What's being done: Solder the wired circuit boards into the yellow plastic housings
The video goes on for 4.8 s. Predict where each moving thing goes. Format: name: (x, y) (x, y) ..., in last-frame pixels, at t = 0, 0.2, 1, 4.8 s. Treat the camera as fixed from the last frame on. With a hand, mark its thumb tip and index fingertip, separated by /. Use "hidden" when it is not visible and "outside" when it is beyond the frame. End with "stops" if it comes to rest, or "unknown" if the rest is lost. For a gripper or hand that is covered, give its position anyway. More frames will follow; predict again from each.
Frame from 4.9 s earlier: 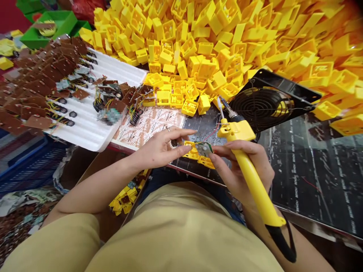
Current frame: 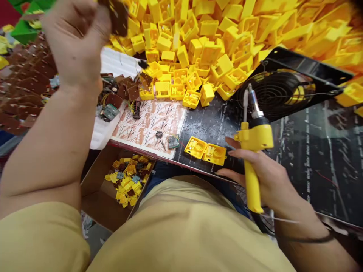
yellow soldering gun: (254, 140) (238, 131) (264, 110) hidden
yellow plastic housing: (215, 154) (210, 148) (212, 148) (217, 148)
brown wired circuit board: (116, 17) (142, 44) (220, 127) hidden
right hand: (221, 167)/(226, 155) (210, 160)/(217, 148) (223, 137)/(227, 129) unknown

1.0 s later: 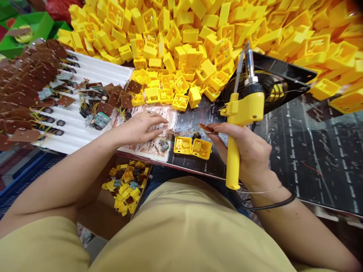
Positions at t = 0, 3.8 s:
left hand: (163, 131)/(168, 124) (197, 139)/(192, 142)

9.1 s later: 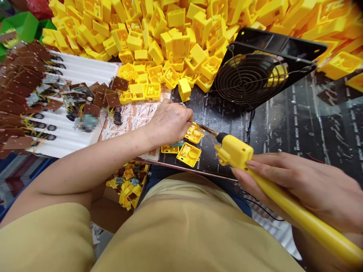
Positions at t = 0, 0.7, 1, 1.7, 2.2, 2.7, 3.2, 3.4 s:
yellow soldering gun: (234, 153) (242, 149) (245, 148) (233, 153) (248, 149) (267, 144) (219, 112) (226, 110)
left hand: (189, 122)/(186, 124) (188, 122)/(184, 125) (189, 123)/(184, 124) (188, 123)/(186, 123) (188, 123)/(186, 124) (189, 124)/(186, 126) (185, 134)/(185, 136) (185, 132)/(185, 137)

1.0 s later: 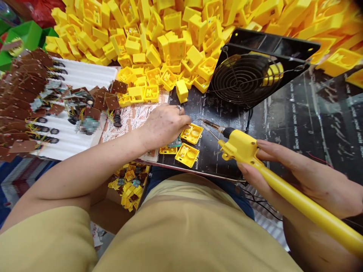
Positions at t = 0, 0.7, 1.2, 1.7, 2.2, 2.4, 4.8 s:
yellow soldering gun: (240, 148) (228, 154) (241, 150) (259, 145) (215, 113) (220, 112) (230, 164)
left hand: (187, 125)/(182, 126) (185, 124)/(184, 125) (186, 124)/(184, 125) (187, 126)/(184, 128) (183, 135)/(183, 137) (183, 133)/(183, 138) (183, 132)/(181, 136)
right hand: (245, 165)/(252, 144) (230, 165)/(239, 142) unknown

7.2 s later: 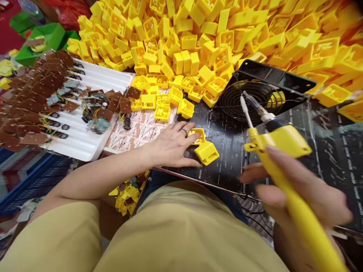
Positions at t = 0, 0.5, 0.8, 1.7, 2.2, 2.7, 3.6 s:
yellow soldering gun: (279, 147) (223, 137) (224, 141) (225, 143) (231, 151) (239, 162) (214, 167)
yellow plastic housing: (197, 136) (176, 148) (179, 152) stops
yellow plastic housing: (207, 153) (201, 155) (201, 157) (204, 160) (199, 161) stops
brown circuit board with buzzer: hidden hidden hidden (147, 144) (151, 152) hidden hidden
left hand: (199, 165)/(197, 136) (174, 154)/(185, 140) (149, 125)/(150, 120) (150, 139)/(147, 140) (153, 155)/(157, 148) (169, 146)/(169, 147) (179, 142)/(176, 144)
right hand: (246, 187)/(268, 154) (199, 159)/(199, 150) (207, 165)/(203, 154) (206, 168)/(206, 155) unknown

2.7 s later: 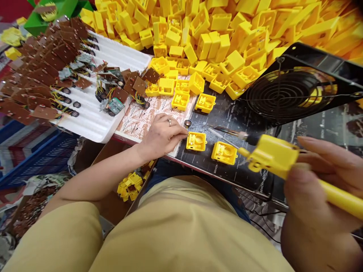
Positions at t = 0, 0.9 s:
yellow soldering gun: (273, 156) (244, 159)
left hand: (185, 134)/(184, 136) (196, 132)/(191, 134)
right hand: (283, 165)/(306, 141) (250, 169)/(261, 176)

